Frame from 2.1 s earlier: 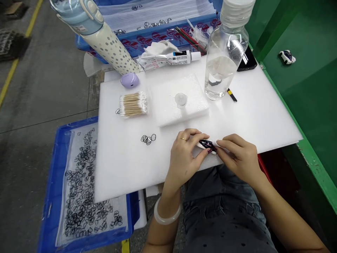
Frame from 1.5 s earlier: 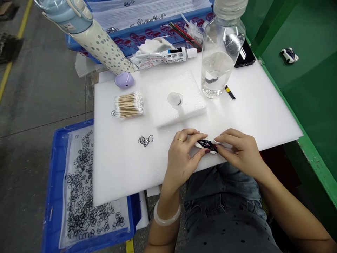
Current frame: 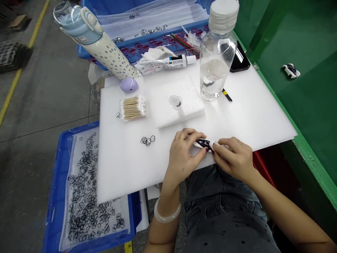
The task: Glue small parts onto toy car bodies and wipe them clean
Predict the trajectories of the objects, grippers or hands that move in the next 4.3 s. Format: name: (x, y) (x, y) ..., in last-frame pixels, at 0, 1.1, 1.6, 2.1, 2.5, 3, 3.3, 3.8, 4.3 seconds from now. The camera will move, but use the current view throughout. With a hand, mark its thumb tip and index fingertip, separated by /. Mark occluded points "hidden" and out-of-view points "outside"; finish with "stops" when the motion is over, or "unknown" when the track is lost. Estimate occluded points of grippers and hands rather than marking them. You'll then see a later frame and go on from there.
white and black toy car: (204, 145) (238, 129) outside outside outside outside hidden hidden hidden
white and black toy car: (290, 70) (290, 70) (294, 88) (293, 82) (198, 145) (208, 149) (209, 144) stops
clear glue syringe: (175, 102) (175, 102) (175, 102) (175, 102) (175, 102) (184, 104) (233, 104) (243, 131) (243, 131)
white wiping cloth: (216, 145) (263, 113) stops
right hand: (215, 149)/(212, 147) (238, 135)/(242, 114) outside (312, 89)/(319, 76) (213, 143)/(200, 137) (175, 113)/(176, 118) (206, 120)/(198, 116) (239, 121)/(239, 145) (241, 119)/(237, 145)

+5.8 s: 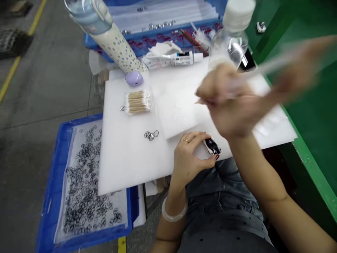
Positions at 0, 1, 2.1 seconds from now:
clear glue syringe: (247, 76) (200, 80) (200, 80)
white wiping cloth: (269, 123) (260, 121) (264, 119)
left hand: (212, 154)/(211, 139) (207, 132)/(200, 122) (188, 123)/(193, 79)
right hand: (218, 62)/(215, 107) (253, 96)/(257, 100) (277, 93)/(273, 98)

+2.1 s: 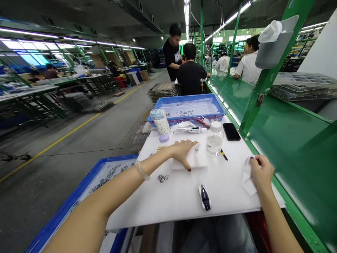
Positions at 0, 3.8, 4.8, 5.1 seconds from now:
white wiping cloth: (249, 177) hidden (208, 176) (192, 193)
left hand: (190, 173)/(198, 142) (167, 179)/(169, 184) (191, 194)/(196, 192) (193, 196)/(196, 194)

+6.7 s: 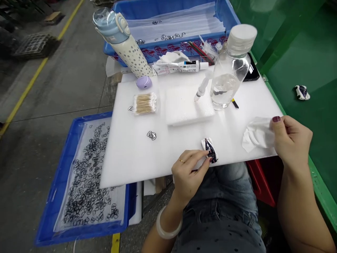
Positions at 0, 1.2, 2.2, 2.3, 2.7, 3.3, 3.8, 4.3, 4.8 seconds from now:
white and black toy car: (210, 150) (209, 150) (210, 152) (213, 153) (213, 150) (236, 146) outside stops
white and black toy car: (302, 92) (302, 92) (302, 92) (302, 92) (302, 92) (302, 92) (325, 124) (200, 152) (205, 158)
clear glue syringe: (204, 84) (204, 84) (204, 84) (204, 84) (204, 84) (204, 84) (204, 84) (204, 84) (221, 87)
white wiping cloth: (258, 135) (228, 147) (234, 147) (225, 142) (240, 119) stops
left hand: (207, 157)/(209, 154) (206, 154)/(209, 147) (213, 155)/(212, 146) (213, 155)/(212, 146) (211, 151)/(212, 144) (203, 151)/(205, 139) (205, 152)/(208, 146) (203, 157)/(202, 141) (210, 161)/(212, 146)
right hand: (279, 117)/(278, 129) (214, 150)/(220, 152) (221, 146)/(217, 145) (228, 134)/(224, 132) (216, 156)/(219, 150) (240, 148)/(246, 127) (319, 126)/outside (204, 120)/(203, 110) (195, 104)/(194, 107)

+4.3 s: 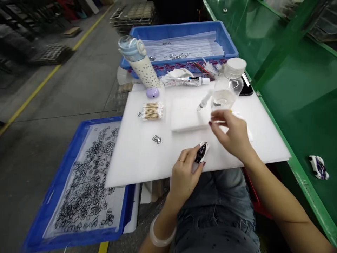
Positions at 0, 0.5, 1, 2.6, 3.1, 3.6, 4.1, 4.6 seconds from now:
white and black toy car: (201, 153) (206, 158) (201, 154) (207, 157) (207, 160) (208, 160) (208, 157) (208, 156)
clear glue syringe: (206, 99) (219, 102) (239, 141) (236, 106) (183, 106) stops
black tweezers with yellow band: hidden hidden hidden hidden (232, 106) (250, 93) (262, 161) (240, 148)
left hand: (203, 161)/(203, 146) (209, 164)/(210, 150) (205, 160)/(209, 149) (205, 163)/(209, 151) (203, 166)/(210, 153) (203, 166)/(210, 153) (207, 164)/(209, 150) (207, 162)/(210, 150)
right hand: (204, 127)/(203, 119) (198, 114)/(197, 116) (255, 133)/(234, 154) (184, 96)/(188, 120) (241, 98)/(240, 101) (250, 86)/(253, 85) (247, 150)/(247, 143) (221, 146)/(226, 151)

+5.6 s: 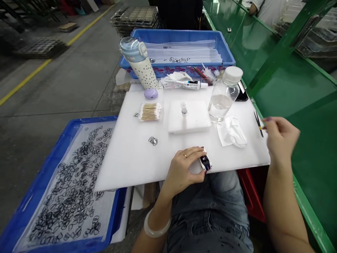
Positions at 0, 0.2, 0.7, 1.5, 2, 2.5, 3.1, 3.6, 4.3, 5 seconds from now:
white wiping cloth: (232, 133) (230, 133) (222, 173) (259, 162) (217, 166) (207, 160) (193, 161) (205, 166) (217, 162) (214, 161)
small black ring-shaped part: hidden hidden hidden hidden (199, 154) (202, 159) (188, 161) (194, 163) (205, 162) (202, 160)
left hand: (201, 169)/(206, 156) (199, 168)/(206, 157) (221, 150)/(222, 150) (153, 141)/(156, 138) (199, 155)/(198, 153) (202, 158)/(200, 154) (192, 162)/(192, 158) (194, 164)/(192, 160) (205, 164)/(208, 158) (202, 162)/(202, 155)
right hand: (264, 122)/(260, 122) (239, 118)/(238, 116) (227, 147)/(224, 155) (288, 129)/(277, 148) (207, 164)/(211, 165) (206, 160)/(204, 163) (200, 168)/(192, 165) (208, 170)/(201, 169) (213, 160)/(211, 159) (207, 158)/(208, 160)

